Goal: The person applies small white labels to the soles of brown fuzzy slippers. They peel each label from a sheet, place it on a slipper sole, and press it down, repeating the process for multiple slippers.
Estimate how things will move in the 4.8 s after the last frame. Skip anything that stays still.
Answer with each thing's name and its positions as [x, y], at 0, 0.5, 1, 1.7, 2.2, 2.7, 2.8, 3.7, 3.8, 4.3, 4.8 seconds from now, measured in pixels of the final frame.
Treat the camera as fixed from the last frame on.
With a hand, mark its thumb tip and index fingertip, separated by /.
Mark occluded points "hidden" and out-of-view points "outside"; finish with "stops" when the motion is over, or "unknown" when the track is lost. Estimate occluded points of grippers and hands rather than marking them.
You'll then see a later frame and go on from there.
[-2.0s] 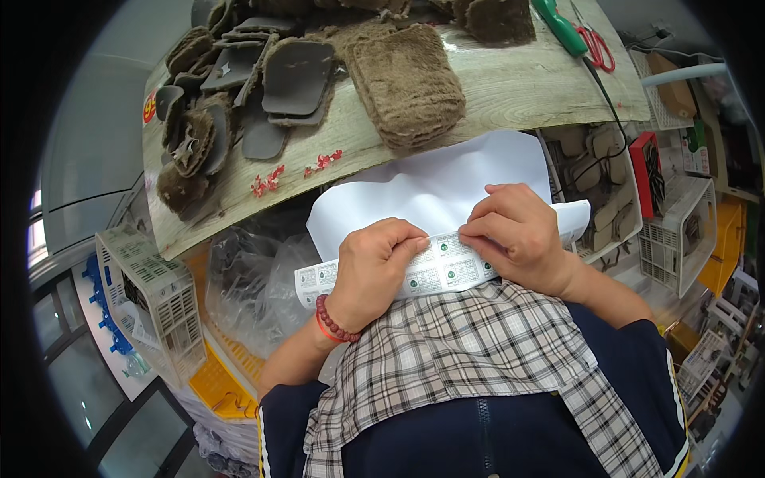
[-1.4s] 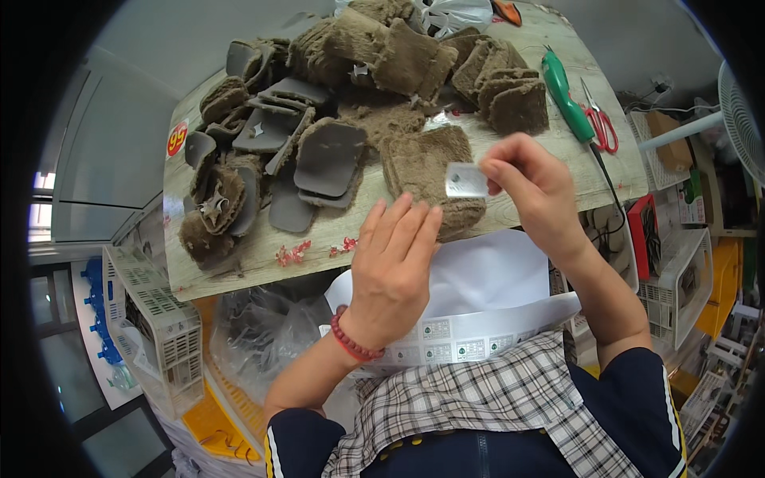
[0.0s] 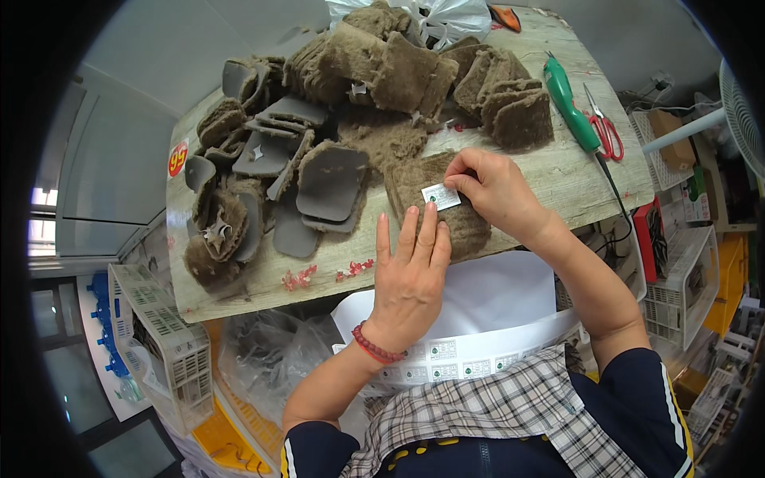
white label sheet: [466, 313] [466, 313] [466, 313] [466, 313] [466, 313] [466, 313] [466, 313] [449, 333] [444, 333] [449, 335] [451, 330]
brown fuzzy sole piece: [438, 201] [438, 201] [438, 201] [438, 201] [438, 201] [438, 201] [437, 198] [532, 213] stops
small white label: [441, 196] [441, 196] [441, 197] [442, 196] [440, 199] [435, 193] [435, 192] [529, 193] stops
small white label: [442, 350] [442, 350] [442, 350] [442, 350] [442, 350] [442, 350] [442, 350] [442, 350] [442, 350] [453, 361] [461, 374]
right hand: [449, 180]/[455, 178] [451, 180]/[457, 178] [452, 182]/[457, 179] [452, 182]/[457, 178] [452, 192]/[454, 180] [455, 172]/[462, 159] [450, 169]/[460, 157] [499, 288]/[491, 265] [473, 350]/[470, 332] [474, 364]/[473, 357] [474, 365]/[475, 363]

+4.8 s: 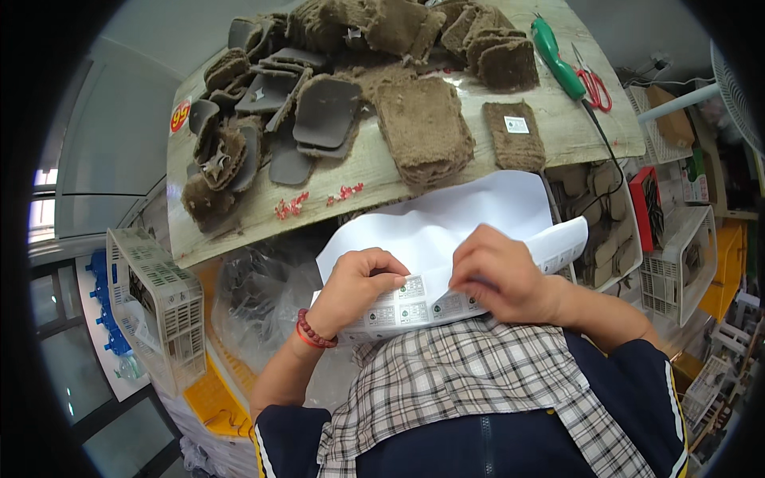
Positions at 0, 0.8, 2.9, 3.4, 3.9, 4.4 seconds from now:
white label sheet: [440, 251] [448, 240] [448, 240] [455, 253] [423, 261] [427, 252]
brown fuzzy sole piece: [422, 124] [422, 124] [422, 124] [484, 105] [515, 129] [515, 129]
small white label: [449, 290] [423, 117] [419, 119] [487, 94] [511, 120] [511, 120]
left hand: [399, 281]/[404, 276] [413, 178]/[419, 139] [421, 179]/[417, 146] [390, 307]/[397, 281] [391, 286]/[393, 280] [392, 275]/[395, 277]
right hand: [463, 278]/[463, 271] [432, 100]/[436, 102] [434, 110]/[447, 88] [509, 71]/[507, 72] [442, 270]/[438, 254] [440, 285]/[435, 276]

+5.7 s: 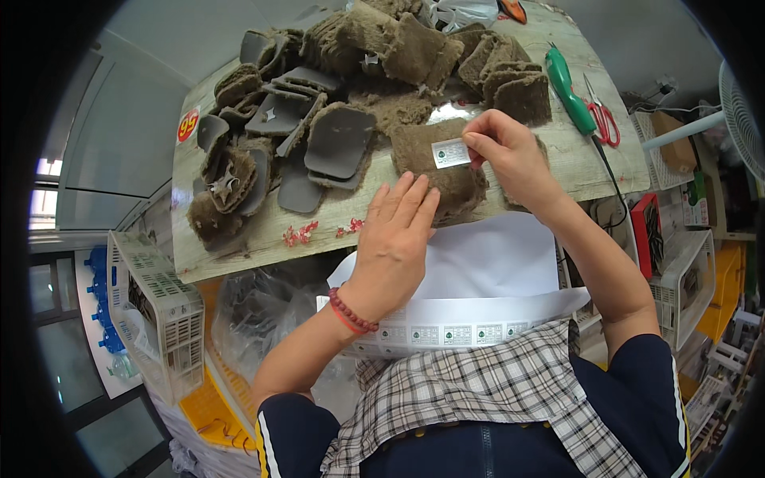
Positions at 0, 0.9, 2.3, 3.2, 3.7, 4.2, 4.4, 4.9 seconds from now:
white label sheet: [460, 290] [460, 290] [460, 290] [460, 290] [453, 293] [422, 293] [412, 291] [414, 291]
brown fuzzy sole piece: [438, 165] [438, 165] [438, 165] [431, 168] [517, 141] [518, 166] stops
small white label: [451, 153] [436, 158] [428, 159] [422, 152] [515, 122] [518, 157] stops
small white label: hidden hidden hidden hidden [373, 336] [373, 336] [392, 321] [393, 323]
left hand: [422, 229]/[435, 194] [428, 226]/[439, 187] [438, 217]/[436, 189] [396, 288]/[398, 282] [368, 349]/[370, 325] [383, 316]/[386, 313] stops
right hand: [467, 136]/[467, 140] [451, 144]/[454, 145] [446, 146]/[456, 126] [444, 138]/[450, 121] [530, 123]/[530, 115] [432, 311]/[426, 295] [413, 325]/[411, 314] [418, 324]/[410, 314]

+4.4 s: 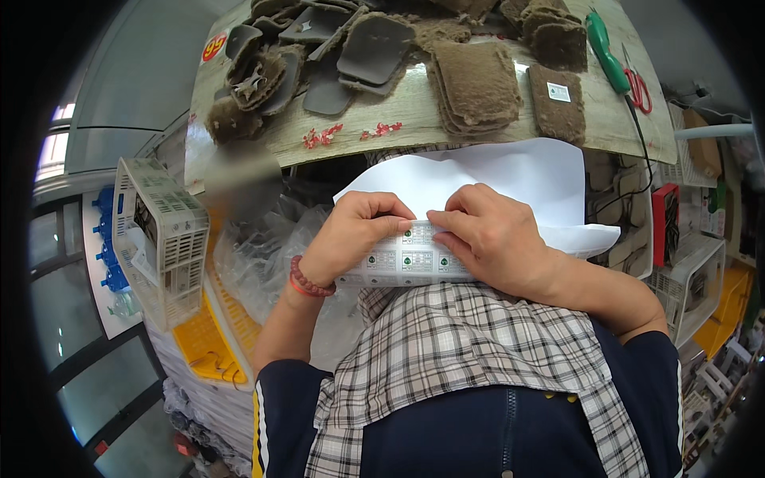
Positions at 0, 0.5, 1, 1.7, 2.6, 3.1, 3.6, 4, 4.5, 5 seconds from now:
white label sheet: [442, 208] [446, 208] [448, 205] [480, 188] [505, 185] stops
small white label: [417, 234] [419, 237] [419, 236] [407, 238] [481, 79] [483, 76] [457, 63] [460, 110] [478, 110] [501, 68]
left hand: [409, 226]/[413, 226] [410, 225]/[416, 229] [410, 222]/[418, 228] [405, 214]/[415, 226] [455, 130]/[466, 91] [460, 128]/[470, 88] [463, 69]/[461, 67] [454, 106]/[440, 96] [460, 104]/[453, 93] [453, 59]/[459, 49]
right hand: [443, 237]/[442, 223] [449, 237]/[442, 222] [447, 242]/[445, 227] [434, 251]/[435, 243] [491, 68]/[491, 71] [494, 65]/[493, 68] [490, 64]/[484, 66] [511, 94]/[509, 79] [493, 99]/[495, 96] [516, 64]/[515, 70]

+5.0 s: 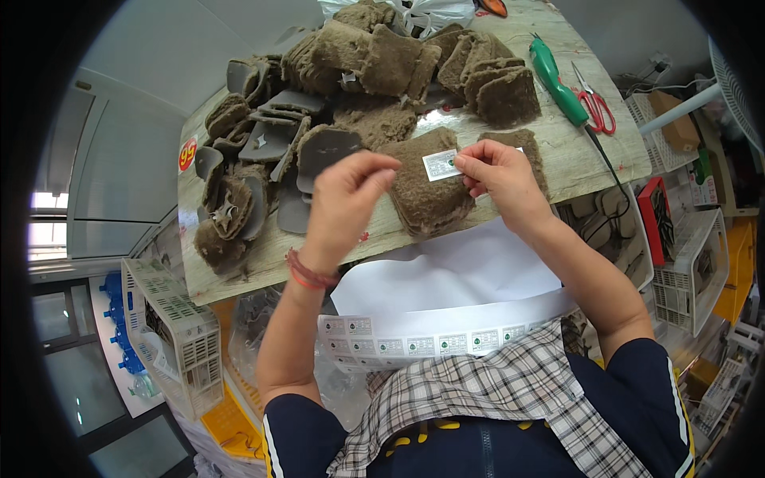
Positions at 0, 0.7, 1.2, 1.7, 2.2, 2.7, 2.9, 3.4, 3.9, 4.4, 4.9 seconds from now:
small white label: [441, 165] [428, 167] [427, 167] stops
left hand: [392, 178]/[396, 162] [423, 224]/[431, 198] [425, 224]/[431, 197] [424, 226]/[433, 198] [426, 228]/[433, 197] [425, 227]/[432, 196] [427, 226]/[434, 198] [425, 227]/[434, 197] [425, 228]/[434, 197] [427, 228]/[434, 196] [430, 232]/[431, 195]
right hand: [455, 158]/[456, 162] [441, 160]/[441, 161] [441, 161]/[441, 162] [441, 160]/[443, 161] [440, 162]/[440, 163] [438, 163]/[440, 165] [439, 163]/[442, 164] [438, 164]/[441, 165] [440, 166]/[446, 150] [442, 162]/[451, 141] [480, 129]/[483, 115]

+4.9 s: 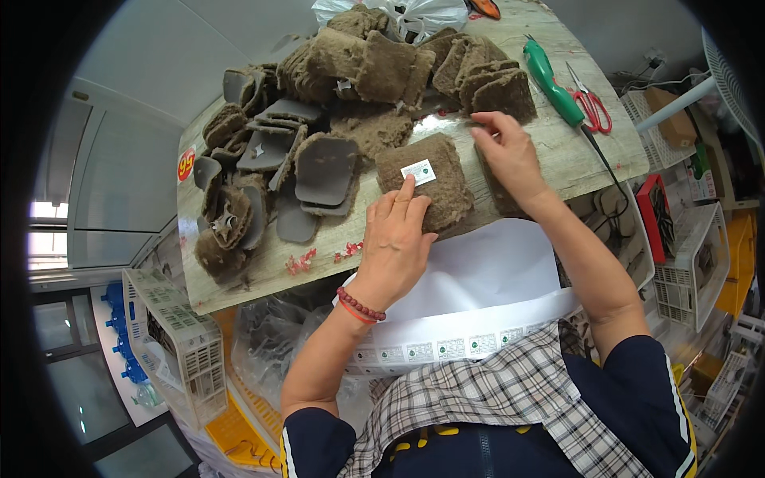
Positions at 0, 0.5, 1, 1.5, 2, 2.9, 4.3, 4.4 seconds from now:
brown fuzzy sole piece: [502, 179] [515, 174] [516, 176] [515, 175] [524, 182] [470, 269] [446, 279] [445, 279]
small white label: [509, 160] [509, 160] [507, 159] [510, 156] [513, 161] [473, 252] [506, 224] [508, 229]
left hand: [427, 238]/[427, 202] [424, 248]/[430, 220] [423, 255]/[427, 248] [414, 252]/[416, 245] [404, 224]/[412, 215] [441, 209]/[464, 218] [425, 237]/[425, 215] [426, 239]/[426, 216]
right hand: [474, 134]/[477, 119] [526, 154]/[526, 149] [519, 157]/[524, 139] [523, 149]/[528, 142] [533, 142]/[531, 142] [471, 230]/[477, 222] [504, 203]/[497, 194] [502, 209]/[493, 196]

